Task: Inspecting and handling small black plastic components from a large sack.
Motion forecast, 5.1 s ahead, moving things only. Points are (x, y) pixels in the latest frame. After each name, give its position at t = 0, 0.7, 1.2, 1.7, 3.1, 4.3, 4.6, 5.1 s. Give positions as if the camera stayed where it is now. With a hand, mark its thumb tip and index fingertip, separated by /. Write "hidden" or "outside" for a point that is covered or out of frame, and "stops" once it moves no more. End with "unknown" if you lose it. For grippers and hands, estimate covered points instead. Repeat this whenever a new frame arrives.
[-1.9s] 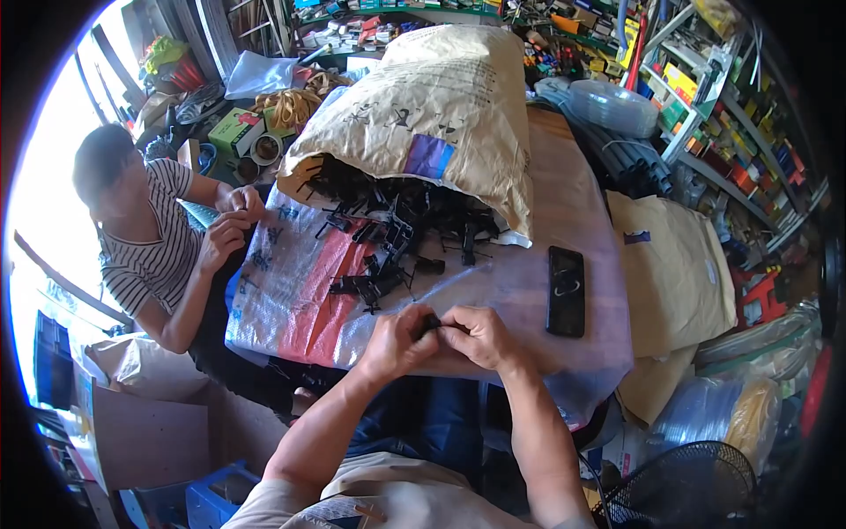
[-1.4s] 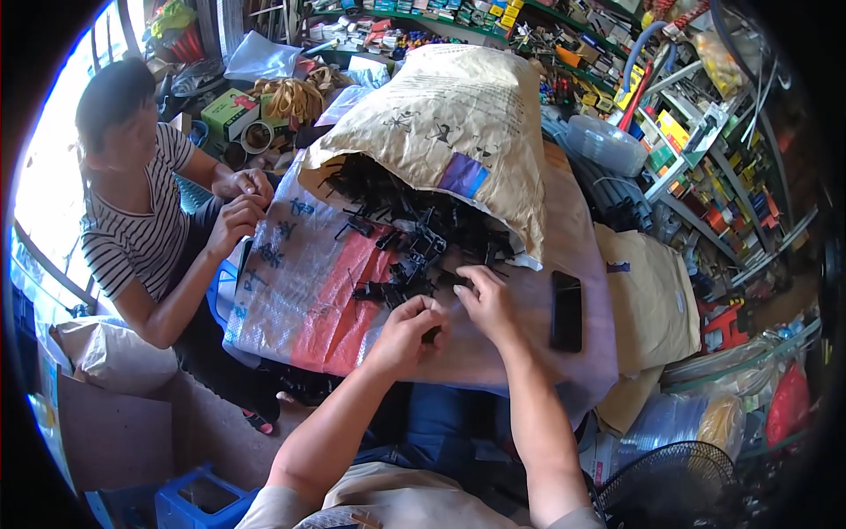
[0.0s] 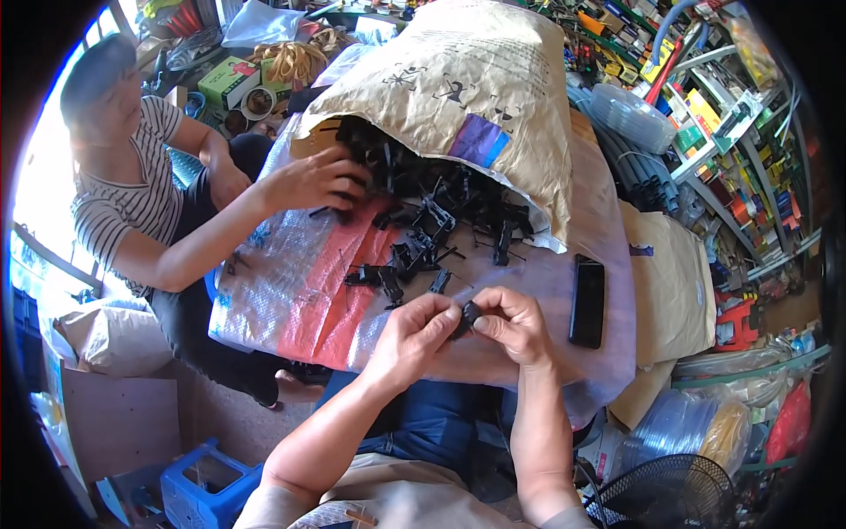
black plastic component: (465, 317) (416, 336) hidden hidden hidden hidden hidden hidden
black plastic component: (440, 280) (440, 280) (483, 281) (459, 315) (441, 336) hidden hidden hidden
black plastic component: hidden hidden hidden (392, 288) (392, 288) (447, 307) (454, 327) (446, 328)
left hand: (456, 313)/(457, 315) (421, 306)/(436, 300) (428, 294)/(434, 291) (465, 328)/(463, 295) (445, 351)/(447, 327) (405, 319)/(407, 299) (458, 351)/(445, 313) (452, 334)/(449, 324)
right hand: (477, 317)/(473, 310) (467, 290)/(473, 283) (508, 292)/(510, 285) (474, 317)/(481, 300) (460, 339)/(465, 332) (469, 283)/(468, 290) (471, 299)/(474, 314) (466, 327)/(460, 316)

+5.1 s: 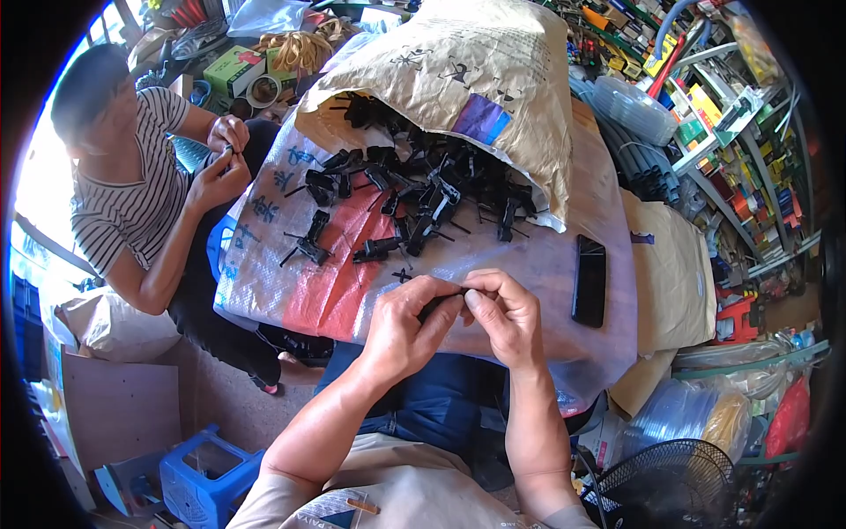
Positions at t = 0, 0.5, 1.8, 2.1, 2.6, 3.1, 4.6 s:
black plastic component: (452, 296) (455, 306) (329, 385) hidden hidden hidden hidden
black plastic component: hidden hidden hidden (509, 230) (462, 283) (458, 291) (455, 303)
left hand: (458, 303)/(455, 294) (455, 312)/(451, 308) (331, 360)/(351, 363) (267, 321)/(269, 324) (444, 310)/(436, 278) (461, 306)/(453, 278) (454, 319)/(451, 294)
right hand: (471, 297)/(465, 287) (473, 310)/(469, 299) (514, 205)/(531, 191) (514, 211)/(519, 209) (489, 276)/(482, 265) (480, 287)/(471, 279) (471, 308)/(465, 308)

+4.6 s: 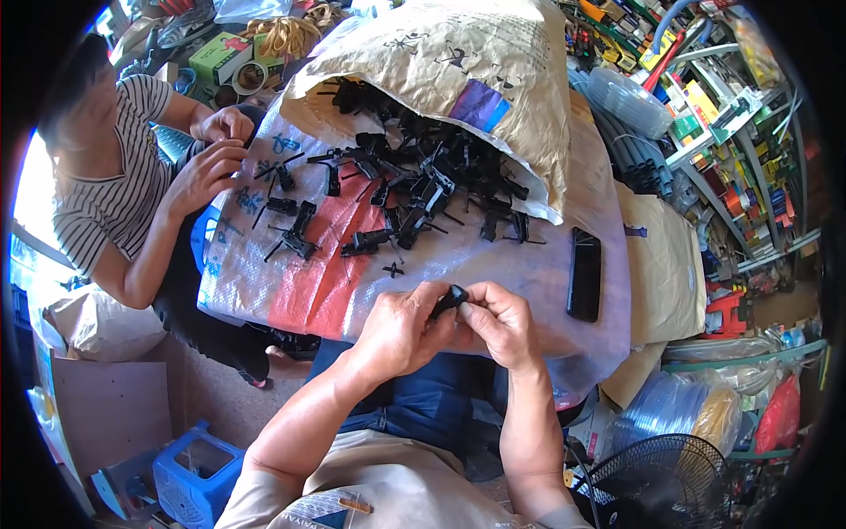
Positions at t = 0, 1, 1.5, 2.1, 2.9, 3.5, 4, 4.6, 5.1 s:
black plastic component: (449, 299) (434, 285) (413, 290) hidden hidden hidden hidden hidden hidden
black plastic component: (521, 227) (519, 227) (468, 270) (463, 281) (456, 293) (442, 295) (398, 282) hidden hidden
black plastic component: (489, 227) (489, 227) (489, 227) (489, 227) (489, 227) (489, 227) (492, 233) (464, 285) (463, 277)
left hand: (449, 316)/(445, 290) (431, 300)/(437, 279) (448, 286)/(439, 250) (450, 289)/(449, 282) (449, 287)/(454, 286) (448, 307)/(447, 281) (405, 254)/(413, 249) (472, 301)/(463, 274) (465, 285)/(462, 277)
right hand: (466, 304)/(459, 303) (507, 240)/(513, 234) (478, 249)/(479, 259) (475, 279)/(471, 271) (467, 299)/(464, 291) (459, 302)/(457, 297) (499, 242)/(494, 224) (482, 259)/(470, 260) (475, 273)/(471, 266)

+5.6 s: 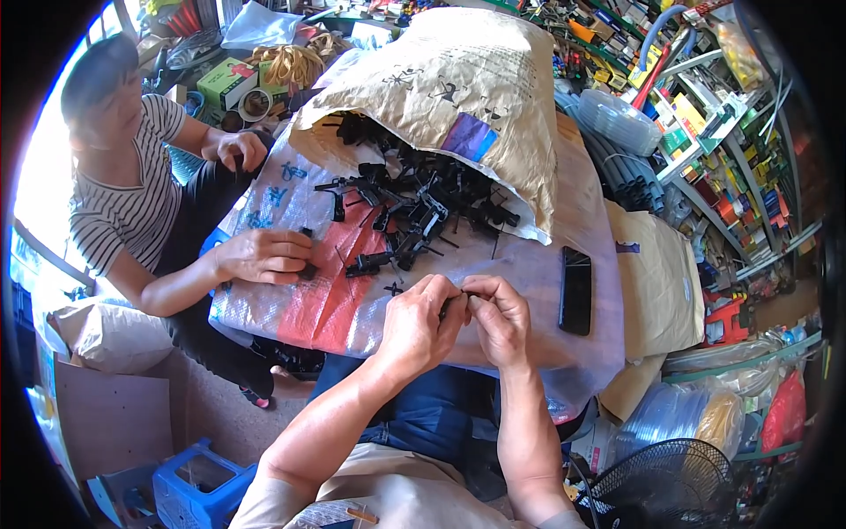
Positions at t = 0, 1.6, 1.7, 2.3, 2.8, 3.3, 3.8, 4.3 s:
black plastic component: (456, 298) (392, 308) (395, 308) (390, 302) hidden hidden hidden hidden
black plastic component: hidden hidden hidden (458, 237) (481, 258) (464, 289) (457, 295) (456, 304)
left hand: (459, 300)/(453, 299) (399, 275)/(416, 274) (397, 272)/(413, 273) (394, 269)/(407, 266) (435, 290)/(435, 288) (453, 301)/(451, 289) (454, 299)/(449, 293) (454, 309)/(449, 299)
right hand: (474, 299)/(467, 288) (485, 243)/(489, 228) (487, 237)/(492, 221) (465, 244)/(466, 227) (491, 245)/(496, 242) (469, 276)/(464, 285) (470, 295)/(463, 288) (471, 301)/(465, 292)

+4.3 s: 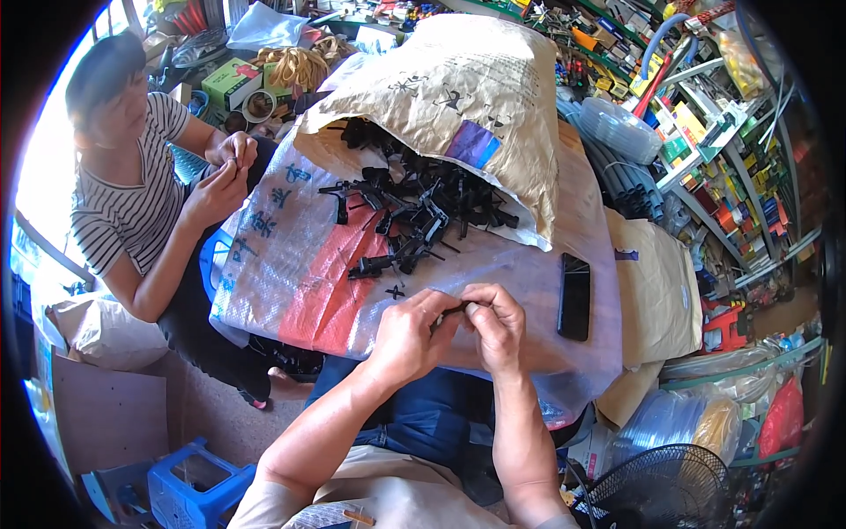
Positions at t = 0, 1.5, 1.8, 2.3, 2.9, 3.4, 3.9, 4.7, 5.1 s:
black plastic component: (456, 308) (399, 307) (395, 307) (401, 325) hidden hidden hidden hidden hidden
black plastic component: hidden hidden hidden (519, 272) (466, 320) (458, 321) (453, 329) (460, 345) (461, 350)
left hand: (454, 314)/(449, 303) (400, 264)/(411, 273) (400, 268)/(401, 277) (417, 281)/(423, 285) (467, 338)/(463, 308) (459, 329)/(457, 322) (457, 333)/(448, 330) (464, 357)/(466, 330) (468, 365)/(469, 342)
right hand: (471, 305)/(465, 296) (469, 204)/(468, 185) (473, 253)/(469, 235) (525, 265)/(526, 251) (482, 296)/(476, 304) (470, 320)/(468, 314) (469, 327)/(463, 315) (473, 354)/(470, 350) (476, 358)/(472, 354)

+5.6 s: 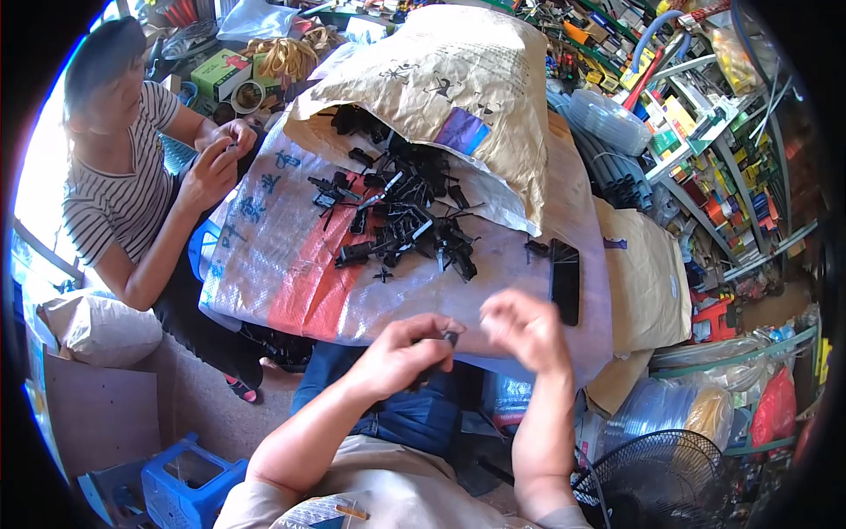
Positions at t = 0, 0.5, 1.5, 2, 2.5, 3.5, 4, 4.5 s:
black plastic component: (436, 354) (271, 353) hidden hidden hidden hidden hidden hidden
black plastic component: (537, 247) (516, 247) (449, 298) (444, 295) (436, 287) (429, 304) (408, 285) hidden
black plastic component: hidden hidden (467, 265) (467, 265) (467, 265) (467, 265) (466, 268) (475, 285)
left hand: (441, 346)/(454, 331) (254, 332)/(275, 340) (446, 314)/(432, 293) (433, 305)/(431, 298) (418, 288)/(418, 282) (418, 320)/(405, 309) (403, 296)/(410, 276) (430, 286)/(429, 279)
right hand: (491, 312)/(491, 303) (524, 256)/(523, 241) (468, 294)/(459, 287) (449, 297)/(444, 289) (436, 295)/(432, 278) (430, 316)/(429, 305) (470, 282)/(480, 260) (493, 291)/(491, 279)

